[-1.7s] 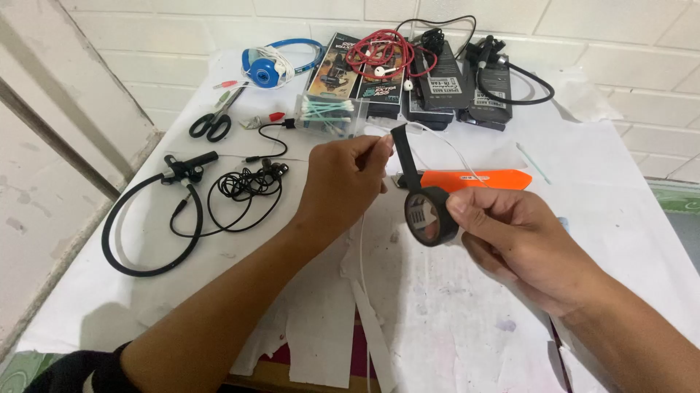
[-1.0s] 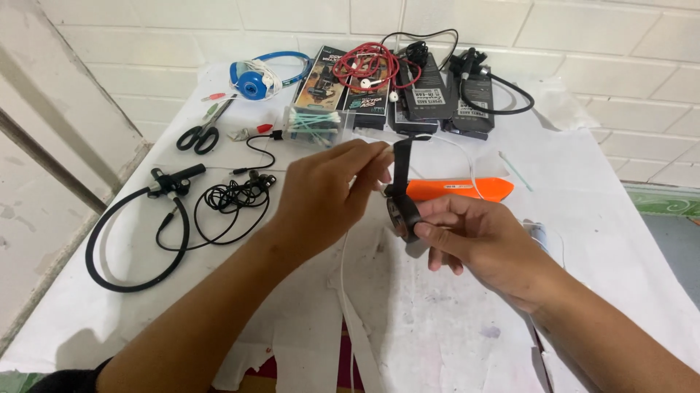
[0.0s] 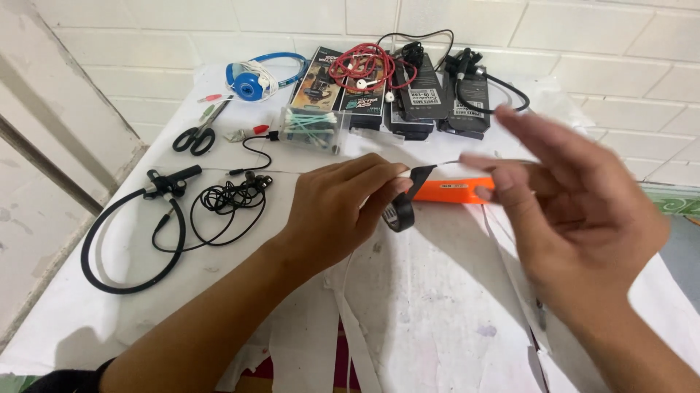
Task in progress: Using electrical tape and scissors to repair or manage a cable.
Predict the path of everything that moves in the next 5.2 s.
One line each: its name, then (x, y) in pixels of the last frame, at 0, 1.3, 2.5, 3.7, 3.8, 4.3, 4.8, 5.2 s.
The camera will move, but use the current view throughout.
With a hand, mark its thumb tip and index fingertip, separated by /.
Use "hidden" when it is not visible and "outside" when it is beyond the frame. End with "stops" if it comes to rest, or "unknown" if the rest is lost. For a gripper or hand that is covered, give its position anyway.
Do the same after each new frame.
black electrical tape roll: (398, 213) (436, 226) (375, 186) (364, 172) stops
white earphone cable: (421, 169) (441, 164) (420, 200) (406, 200) (407, 202) stops
left hand: (403, 182)/(401, 175) (414, 268)/(427, 196) (370, 182)/(399, 156) (366, 173)/(383, 148) (365, 175)/(384, 149) (374, 169)/(388, 149) (371, 175)/(392, 157) (371, 176)/(392, 159)
right hand: (498, 177)/(528, 124) (465, 156)/(457, 151) (440, 189)/(427, 200) (431, 198)/(409, 193) (431, 201)/(407, 190) (426, 207)/(418, 212) (428, 215)/(428, 221) (430, 212)/(428, 217)

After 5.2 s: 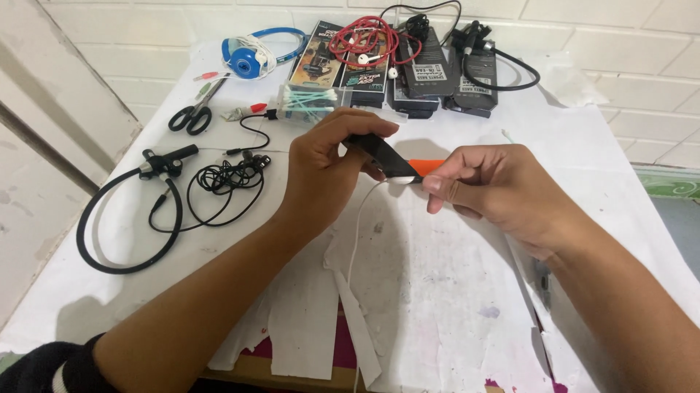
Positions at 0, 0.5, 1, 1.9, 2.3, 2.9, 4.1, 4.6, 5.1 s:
black electrical tape roll: (366, 150) (365, 151) (365, 149) (368, 152) (375, 158) (392, 182) (400, 191) (389, 188) (389, 196)
white earphone cable: (411, 180) (408, 181) (409, 180) (406, 192) (404, 199) (419, 186) (425, 150) stops
left hand: (369, 152)/(390, 132) (368, 153)/(389, 133) (369, 149)/(389, 131) (374, 152)/(390, 119) (386, 162)/(398, 132) (415, 192)/(414, 137) (378, 143)/(425, 163) (391, 184)/(414, 161) (396, 192)/(416, 176)
right hand: (430, 189)/(429, 195) (427, 182)/(422, 194) (426, 178)/(428, 196) (419, 195)/(411, 201) (416, 209)/(412, 215) (427, 188)/(425, 204) (448, 155)/(443, 169) (450, 152)/(443, 163) (443, 152)/(434, 162)

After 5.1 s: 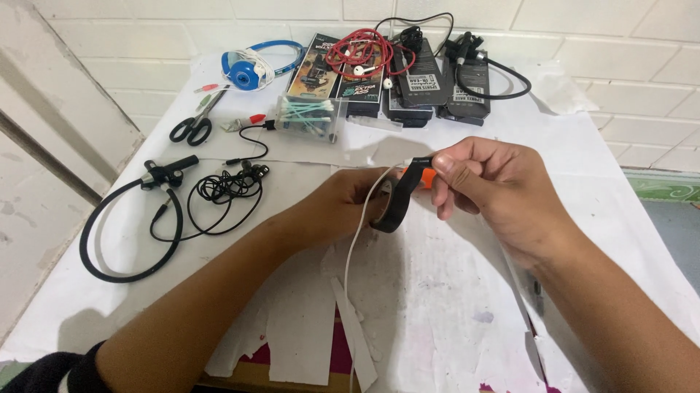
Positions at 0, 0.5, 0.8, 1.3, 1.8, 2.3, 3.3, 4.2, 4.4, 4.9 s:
black electrical tape roll: (387, 205) (388, 217) (388, 219) (384, 205) (374, 177) (373, 165) (399, 221) (400, 202) (396, 202) (404, 207)
white earphone cable: (418, 162) (418, 161) (417, 166) (415, 170) (409, 188) (402, 206) (403, 180) (411, 170) (408, 173) (414, 168)
left hand: (395, 202)/(414, 186) (387, 223)/(414, 205) (393, 223)/(410, 210) (387, 209)/(404, 190) (369, 171)/(389, 151) (369, 156)/(374, 128) (407, 238)/(418, 168) (394, 200)/(422, 182) (396, 203)/(422, 176) (400, 208)/(425, 197)
right hand: (439, 163)/(431, 172) (434, 164)/(430, 170) (433, 170)/(431, 174) (434, 170)/(428, 176) (428, 187)/(423, 199) (422, 206)/(422, 222) (426, 184)/(421, 187) (435, 170)/(426, 171) (428, 170)/(422, 176) (434, 166)/(428, 174)

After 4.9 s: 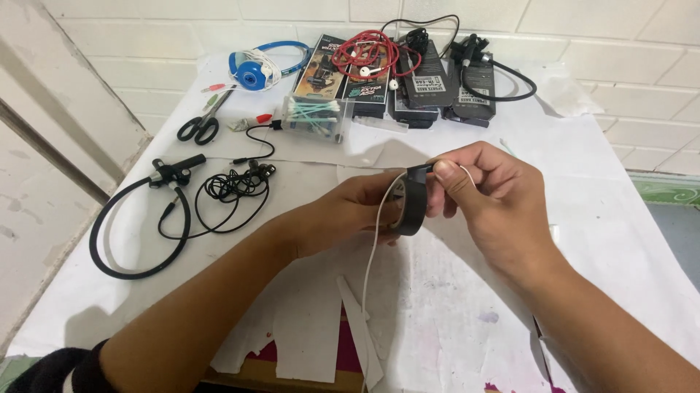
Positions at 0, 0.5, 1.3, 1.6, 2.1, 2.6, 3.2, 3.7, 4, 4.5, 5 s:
black electrical tape roll: (409, 207) (409, 209) (405, 208) (403, 208) (402, 212) (394, 204) (378, 179) (377, 166) (378, 164) (383, 166) (398, 203)
white earphone cable: (419, 168) (420, 166) (416, 165) (415, 170) (415, 175) (412, 172) (406, 185) (400, 195) (398, 201) (399, 205) (413, 188)
left hand: (405, 208)/(430, 197) (404, 210)/(425, 205) (404, 203)/(409, 191) (399, 198)/(408, 189) (400, 208)/(403, 211) (387, 199)/(392, 195) (369, 170)/(374, 160) (369, 157)/(369, 141) (367, 159)/(373, 130) (389, 168)/(385, 130) (415, 221)/(405, 141)
right hand: (439, 166)/(432, 174) (440, 165)/(436, 167) (437, 167)/(430, 158) (436, 169)/(428, 158) (436, 172)/(427, 158) (433, 172)/(427, 159) (428, 184)/(412, 185) (420, 191)/(408, 193) (417, 197)/(406, 210) (416, 203)/(408, 206) (425, 189)/(419, 184)

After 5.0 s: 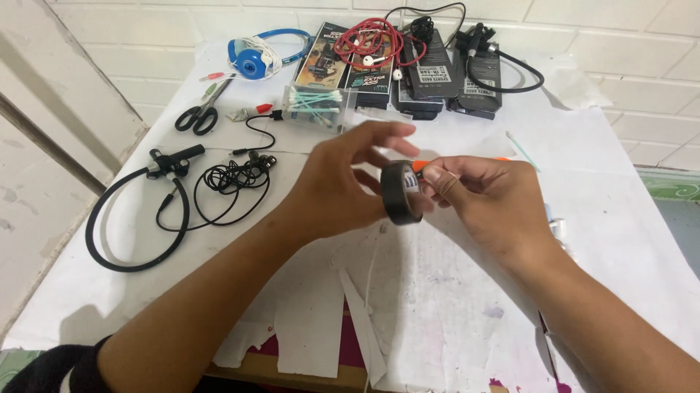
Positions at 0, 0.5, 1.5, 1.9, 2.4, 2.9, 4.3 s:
black electrical tape roll: (402, 193) (404, 205) (407, 196) (393, 186) (374, 155) (364, 134) (395, 159)
white earphone cable: (417, 178) (410, 171) (417, 168) (409, 179) (406, 172) (403, 174) (403, 184)
left hand: (420, 212)/(410, 130) (404, 213)/(417, 187) (402, 193)/(420, 161) (388, 181)/(415, 154) (361, 150)/(394, 124) (360, 130)/(373, 102) (392, 152)/(386, 128)
right hand: (429, 179)/(423, 174) (430, 172)/(424, 164) (440, 166)/(428, 159) (427, 178)/(417, 169) (430, 172)/(418, 164) (422, 176)/(416, 168) (424, 186)/(420, 196)

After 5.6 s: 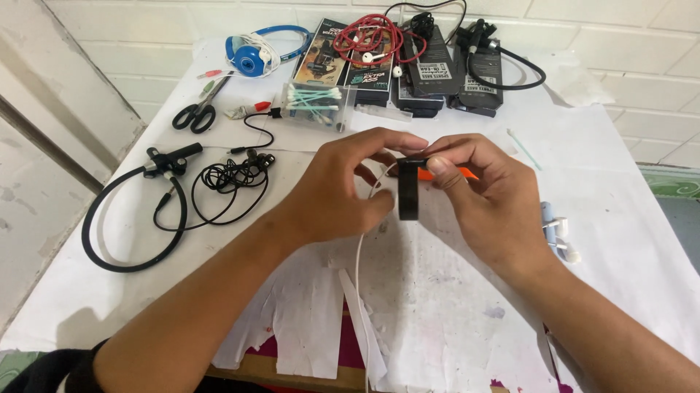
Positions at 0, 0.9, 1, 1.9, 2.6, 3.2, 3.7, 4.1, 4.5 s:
left hand: (381, 199)/(419, 149) (405, 164)/(402, 161) (404, 161)/(400, 159) (401, 147)/(399, 154) (407, 164)/(407, 164) (403, 178)/(402, 170) (414, 156)/(402, 165) (408, 157)/(403, 161) (376, 142)/(406, 124)
right hand: (430, 167)/(429, 171) (430, 164)/(430, 169) (432, 164)/(430, 169) (432, 165)/(425, 172) (423, 167)/(424, 170) (420, 177)/(419, 171) (428, 168)/(427, 171) (425, 170)/(424, 173) (431, 163)/(424, 167)

